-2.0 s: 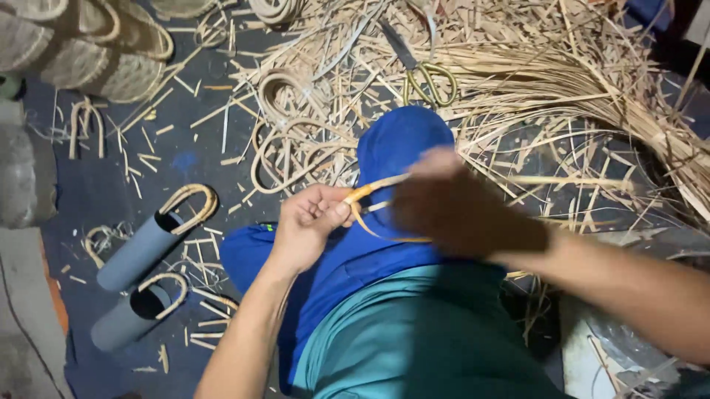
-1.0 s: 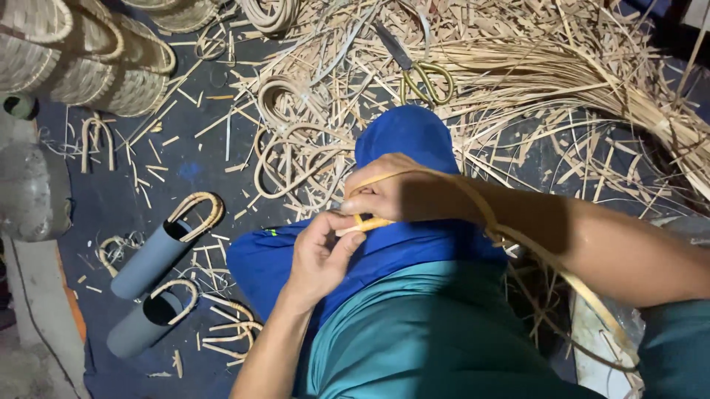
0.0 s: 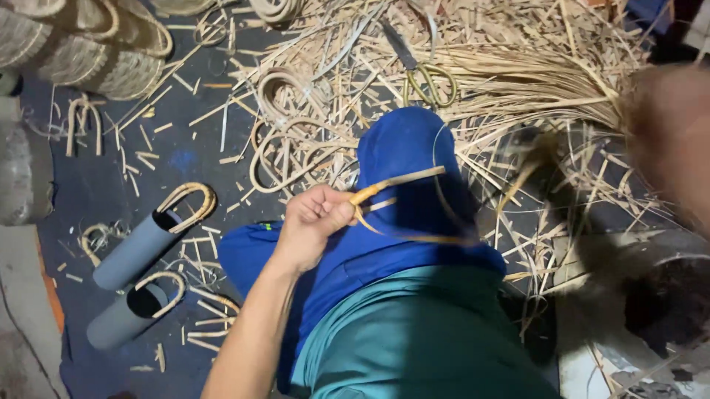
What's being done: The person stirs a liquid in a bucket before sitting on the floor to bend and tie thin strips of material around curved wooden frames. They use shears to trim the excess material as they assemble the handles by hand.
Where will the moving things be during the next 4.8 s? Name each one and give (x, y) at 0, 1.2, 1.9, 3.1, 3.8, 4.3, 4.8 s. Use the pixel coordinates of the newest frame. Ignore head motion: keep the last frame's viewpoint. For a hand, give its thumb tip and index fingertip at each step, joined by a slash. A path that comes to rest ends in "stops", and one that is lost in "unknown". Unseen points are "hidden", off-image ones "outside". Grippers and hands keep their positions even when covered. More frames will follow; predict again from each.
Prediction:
U-shaped rattan handle frame: (359, 197) (369, 203) (351, 186) (375, 204) (357, 187) (354, 204) (379, 203)
long thin yellow binding strip: (455, 239) (504, 117) (482, 218) (480, 170) (458, 211) (437, 286) (364, 253)
left hand: (350, 208)/(353, 204) (356, 211)/(359, 199) (341, 199)/(347, 189) (365, 212)/(365, 197) (349, 198)/(353, 187) (363, 210)/(367, 199) (368, 213)/(368, 202)
right hand: (586, 139)/(588, 142) (371, 184)/(375, 197) (616, 165)/(599, 178) (361, 189)/(372, 194) (625, 77)/(636, 57) (381, 218)/(368, 213) (365, 191)/(378, 201)

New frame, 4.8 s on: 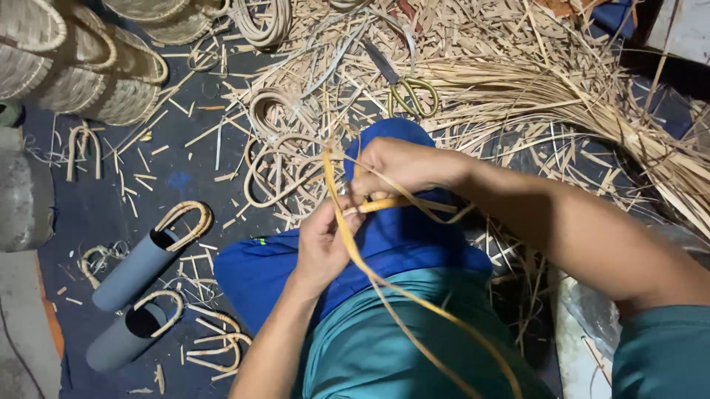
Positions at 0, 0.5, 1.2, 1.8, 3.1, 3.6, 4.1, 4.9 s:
U-shaped rattan handle frame: (368, 206) (361, 202) (344, 192) (345, 192) (354, 190) (376, 212) (382, 210) (370, 218)
long thin yellow binding strip: (355, 255) (394, 200) (405, 186) (441, 279) (397, 295) (447, 264) (384, 272) (497, 277)
left hand: (358, 216)/(357, 205) (354, 209)/(356, 196) (337, 204)/(340, 193) (340, 203)/(342, 191) (349, 205)/(350, 194) (373, 224)/(373, 214) (371, 218)/(362, 208) (356, 227)/(357, 217)
right hand: (353, 194)/(367, 204) (387, 163)/(386, 164) (572, 161)/(575, 159) (368, 234)/(366, 223) (379, 238)/(367, 225) (363, 197)/(366, 193) (361, 194)/(377, 201) (424, 202)/(411, 198)

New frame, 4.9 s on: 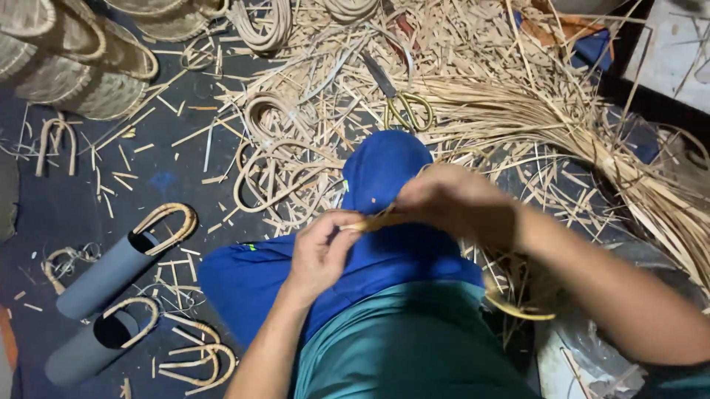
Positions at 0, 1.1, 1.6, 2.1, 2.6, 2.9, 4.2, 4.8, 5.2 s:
U-shaped rattan handle frame: (366, 223) (376, 231) (371, 227) (177, 219) (230, 213) (254, 228) (264, 216) (294, 210) (287, 209)
long thin yellow binding strip: (488, 286) (402, 258) (419, 230) (246, 226) (275, 218) (290, 220) (294, 220) (320, 217) (315, 217)
left hand: (351, 231)/(354, 221) (374, 267)/(384, 247) (356, 255)/(362, 237) (193, 247)/(177, 243) (237, 231)/(218, 221) (265, 249)/(246, 224) (269, 235)/(254, 210) (297, 224)/(284, 212) (279, 225)/(278, 208)
right hand: (422, 210)/(409, 205) (403, 278)/(413, 277) (390, 276)/(391, 268) (262, 244)/(269, 245) (283, 221)/(258, 205) (297, 219)/(269, 212) (304, 225)/(288, 220) (332, 223)/(311, 213) (326, 223)/(311, 226)

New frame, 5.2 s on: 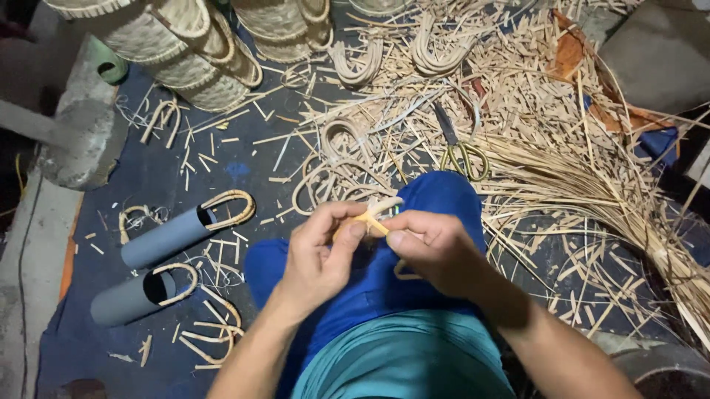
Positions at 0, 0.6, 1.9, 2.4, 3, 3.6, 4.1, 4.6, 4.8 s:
U-shaped rattan handle frame: (368, 215) (391, 240) (383, 220) (384, 220) (386, 223) (402, 236) (395, 245) (383, 237) (379, 237)
long thin yellow binding strip: (384, 231) (400, 221) (392, 239) (398, 234) (398, 237) (409, 223) (532, 174) (473, 262) (475, 266)
left hand: (358, 227)/(360, 213) (368, 234)/(376, 238) (372, 241)/(375, 217) (383, 237)/(376, 218) (381, 236)/(376, 224) (377, 234)/(387, 235) (388, 254)/(393, 243) (356, 242)/(368, 238) (359, 248)/(367, 240)
right hand: (394, 239)/(376, 238) (401, 233)/(396, 220) (399, 247)/(398, 254) (407, 243)/(388, 240) (403, 246)/(393, 250) (406, 232)/(400, 227) (424, 239)/(432, 234) (395, 262)/(407, 281) (395, 260)/(401, 278)

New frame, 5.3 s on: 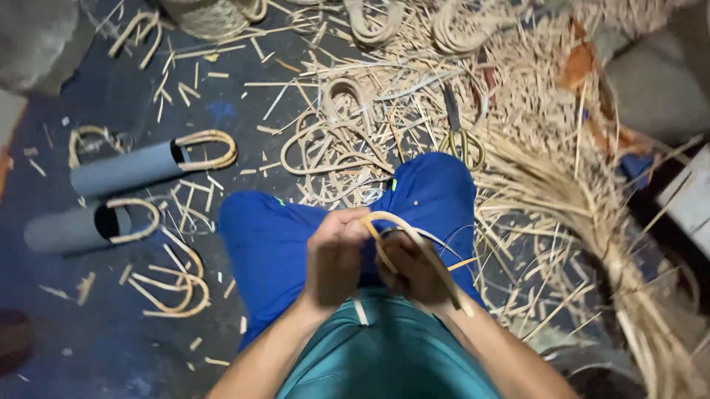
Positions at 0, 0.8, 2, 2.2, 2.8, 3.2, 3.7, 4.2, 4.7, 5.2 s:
U-shaped rattan handle frame: (377, 216) (379, 206) (371, 155) (360, 143) (386, 179) (408, 203) (369, 157) (373, 157) (409, 195) (393, 173)
long thin yellow binding strip: (388, 260) (435, 141) (449, 200) (404, 183) (439, 156) (434, 128) (417, 213) (382, 234) (456, 251) (403, 209)
left hand: (358, 223)/(367, 216) (374, 221)/(374, 216) (346, 158)/(359, 148) (336, 151)/(345, 139) (356, 181)/(367, 175) (394, 208)/(401, 207) (340, 164)/(347, 156) (349, 164)/(358, 155) (391, 195)/(400, 198) (374, 181)/(381, 174)
right hand: (385, 244)/(388, 266) (397, 213)/(376, 199) (405, 173)/(400, 175) (382, 204)/(380, 204) (414, 185)/(408, 177) (418, 154)/(404, 143) (386, 230)/(380, 213) (394, 250)/(397, 216) (425, 180)/(410, 187) (405, 224)/(408, 216)

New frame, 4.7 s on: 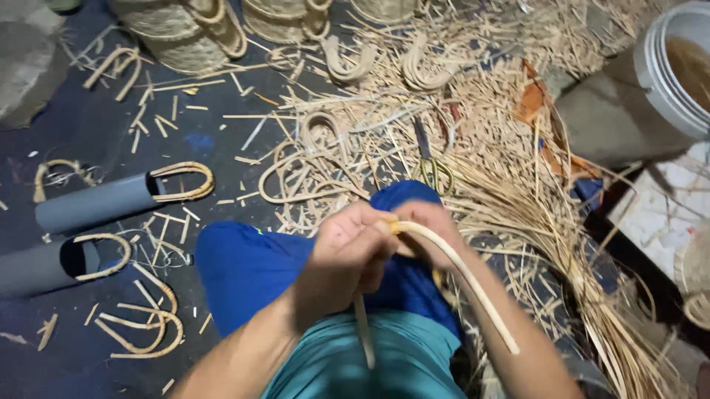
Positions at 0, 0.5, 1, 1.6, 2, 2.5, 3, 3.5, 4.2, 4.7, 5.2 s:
U-shaped rattan handle frame: (397, 226) (379, 208) (377, 212) (382, 234) (323, 215) (321, 187) (344, 206) (348, 210) (339, 238) (358, 242) (350, 242)
long thin yellow binding strip: (435, 277) (392, 239) (412, 280) (441, 234) (424, 204) (386, 211) (350, 233) (359, 242) (357, 267) (374, 253) (370, 242)
left hand: (382, 227)/(389, 229) (363, 216)/(368, 209) (353, 212)/(363, 207) (375, 235)/(376, 231) (332, 231)/(333, 216) (317, 215)/(322, 187) (327, 213)/(329, 198) (337, 218)/(340, 210) (325, 242)/(332, 240) (348, 249)/(353, 237) (347, 249)/(345, 241)
right hand: (403, 214)/(390, 222) (394, 252)/(396, 245) (380, 224)/(376, 232) (397, 211)/(394, 198) (482, 208)/(458, 205) (425, 249)/(410, 224) (356, 240)/(343, 236) (365, 256)/(359, 252) (363, 272)/(370, 286) (381, 250)/(378, 262) (371, 248)/(380, 241)

